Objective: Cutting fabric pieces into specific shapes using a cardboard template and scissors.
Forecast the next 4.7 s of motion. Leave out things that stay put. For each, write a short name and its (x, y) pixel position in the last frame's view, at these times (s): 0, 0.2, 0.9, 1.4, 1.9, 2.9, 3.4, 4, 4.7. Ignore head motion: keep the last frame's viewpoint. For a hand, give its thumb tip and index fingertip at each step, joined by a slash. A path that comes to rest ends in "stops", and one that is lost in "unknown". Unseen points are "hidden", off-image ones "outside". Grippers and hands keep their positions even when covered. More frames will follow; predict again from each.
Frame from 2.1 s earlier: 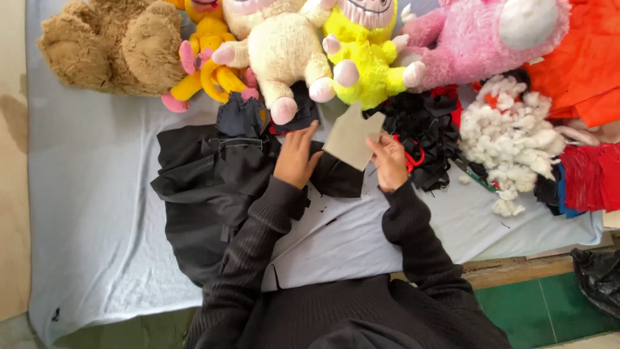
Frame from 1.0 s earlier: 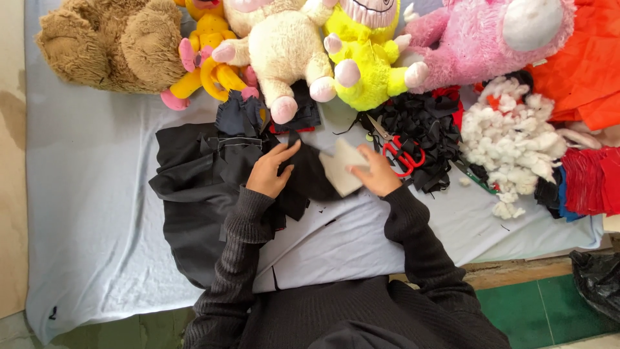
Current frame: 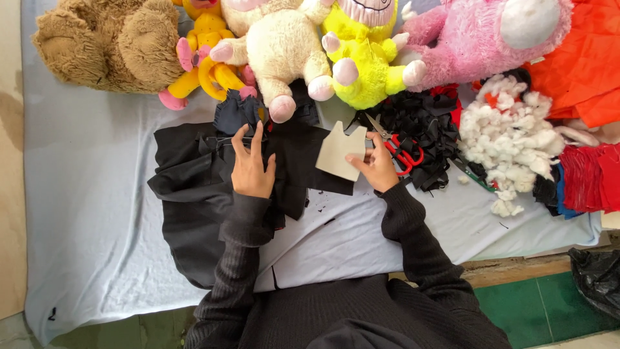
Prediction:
cardboard template: (341, 153) (332, 162) (334, 162) (334, 163) (333, 163) (327, 166) stops
folded black fabric piece: (308, 157) (308, 157) (308, 157) (308, 157) (307, 156) (297, 166) stops
left hand: (270, 156)/(259, 123) (305, 164)/(304, 137) (327, 181)/(330, 159) (327, 181)/(330, 157) (278, 153)/(281, 132) (275, 179)/(263, 149) (289, 190)/(280, 163) (327, 191)/(327, 165) (325, 192)/(327, 166)
right hand: (350, 160)/(362, 136) (339, 170)/(353, 135) (354, 160)/(355, 139) (372, 151)/(367, 137) (332, 176)/(341, 141) (327, 188)/(328, 142) (332, 194)/(336, 146) (336, 193)/(339, 149) (358, 156)/(369, 137)

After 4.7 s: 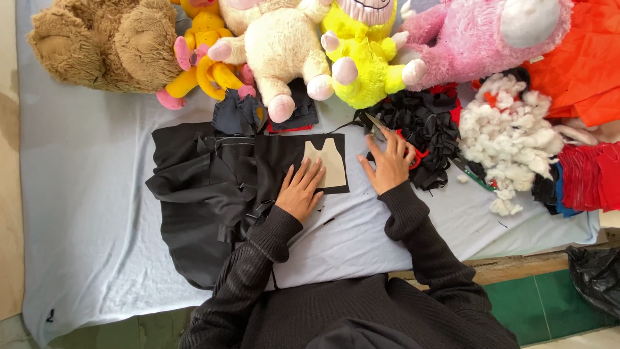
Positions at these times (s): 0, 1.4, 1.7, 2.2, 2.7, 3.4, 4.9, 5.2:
left hand: (324, 192)/(326, 166) (338, 208)/(332, 178) (338, 208)/(332, 178) (322, 184)/(321, 161) (325, 188)/(328, 165) (316, 184)/(316, 161) (292, 177)/(285, 143) (310, 178)/(304, 151)
right hand: (357, 156)/(368, 137) (367, 162)/(368, 156) (389, 153)/(388, 150) (366, 162)/(366, 152) (373, 155)/(375, 141) (370, 131)/(371, 130) (364, 135)/(369, 129) (363, 141)/(368, 138)

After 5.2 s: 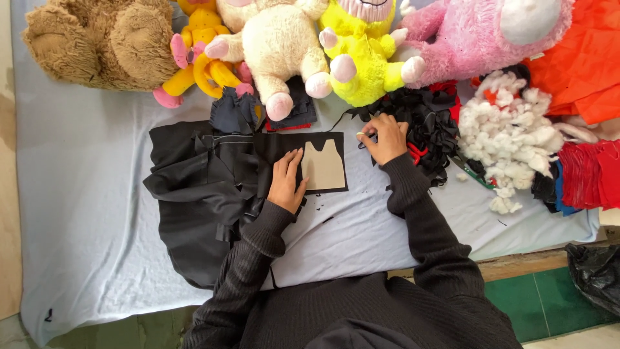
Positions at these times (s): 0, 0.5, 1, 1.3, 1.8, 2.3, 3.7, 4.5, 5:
small pale yellow tailor's chalk: (360, 135) (339, 145) stops
left hand: (307, 176)/(301, 149) (324, 182)/(333, 159) (330, 184)/(335, 161) stops
right hand: (361, 139)/(366, 135) (342, 152)/(339, 140) (344, 144)/(341, 139) stops

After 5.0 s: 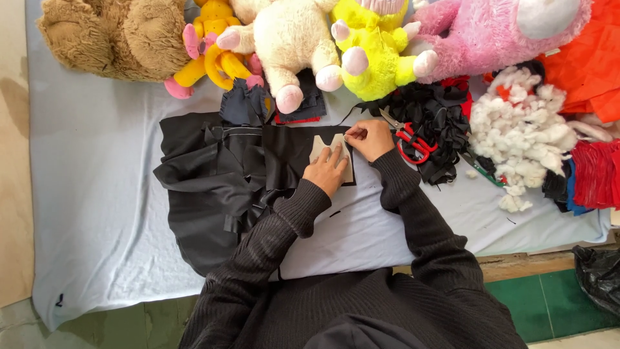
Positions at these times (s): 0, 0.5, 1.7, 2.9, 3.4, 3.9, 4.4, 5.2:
small pale yellow tailor's chalk: (345, 137) (347, 144) (351, 156) (353, 176) (354, 174) (355, 175) (346, 136) (340, 128)
right hand: (349, 140)/(349, 136) (351, 148)/(351, 143) (354, 159)/(356, 155) (356, 178)/(358, 175) (359, 175)/(360, 173) (359, 176)/(360, 173) (349, 139)/(348, 133) (347, 130)/(344, 126)

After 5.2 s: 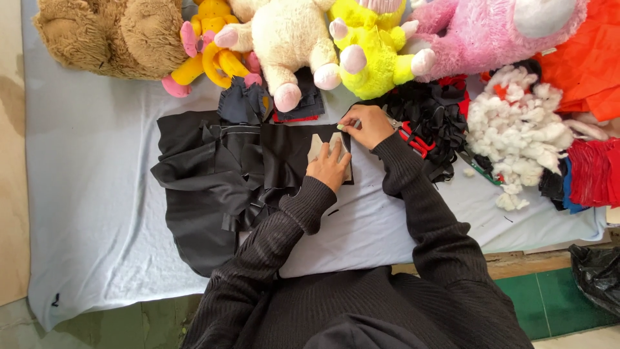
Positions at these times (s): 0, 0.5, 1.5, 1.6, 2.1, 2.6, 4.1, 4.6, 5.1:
small pale yellow tailor's chalk: (340, 127) (332, 130) (342, 129) (344, 127) (339, 129) (334, 133) (330, 136) (325, 143) (324, 141)
left hand: (344, 176)/(344, 158) (346, 177)/(344, 158) (344, 177)/(343, 158) (345, 175)/(344, 157) (345, 166)/(345, 161) stops
right hand: (346, 129)/(343, 124) (337, 132)/(335, 131) (346, 132)/(345, 130) (348, 129)/(346, 126) (344, 132)/(343, 128) (339, 133)/(338, 133) (334, 132)/(334, 136) (331, 143)/(331, 143) (328, 143)/(328, 140)

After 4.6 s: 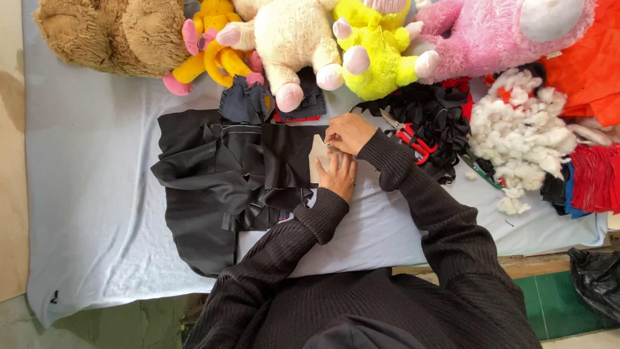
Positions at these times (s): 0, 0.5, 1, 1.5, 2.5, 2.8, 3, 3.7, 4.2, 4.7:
small pale yellow tailor's chalk: (327, 143) (326, 142) (326, 141) (324, 137) (323, 131) (323, 128) (322, 130) (318, 132) (319, 131) (313, 132)
right hand: (333, 144)/(333, 144) (330, 144)/(330, 141) (328, 142)/(329, 140) (325, 136)/(326, 135) (326, 136)/(325, 132) (326, 134)/(325, 130) (326, 134)/(325, 129) (322, 133)/(321, 132) stops

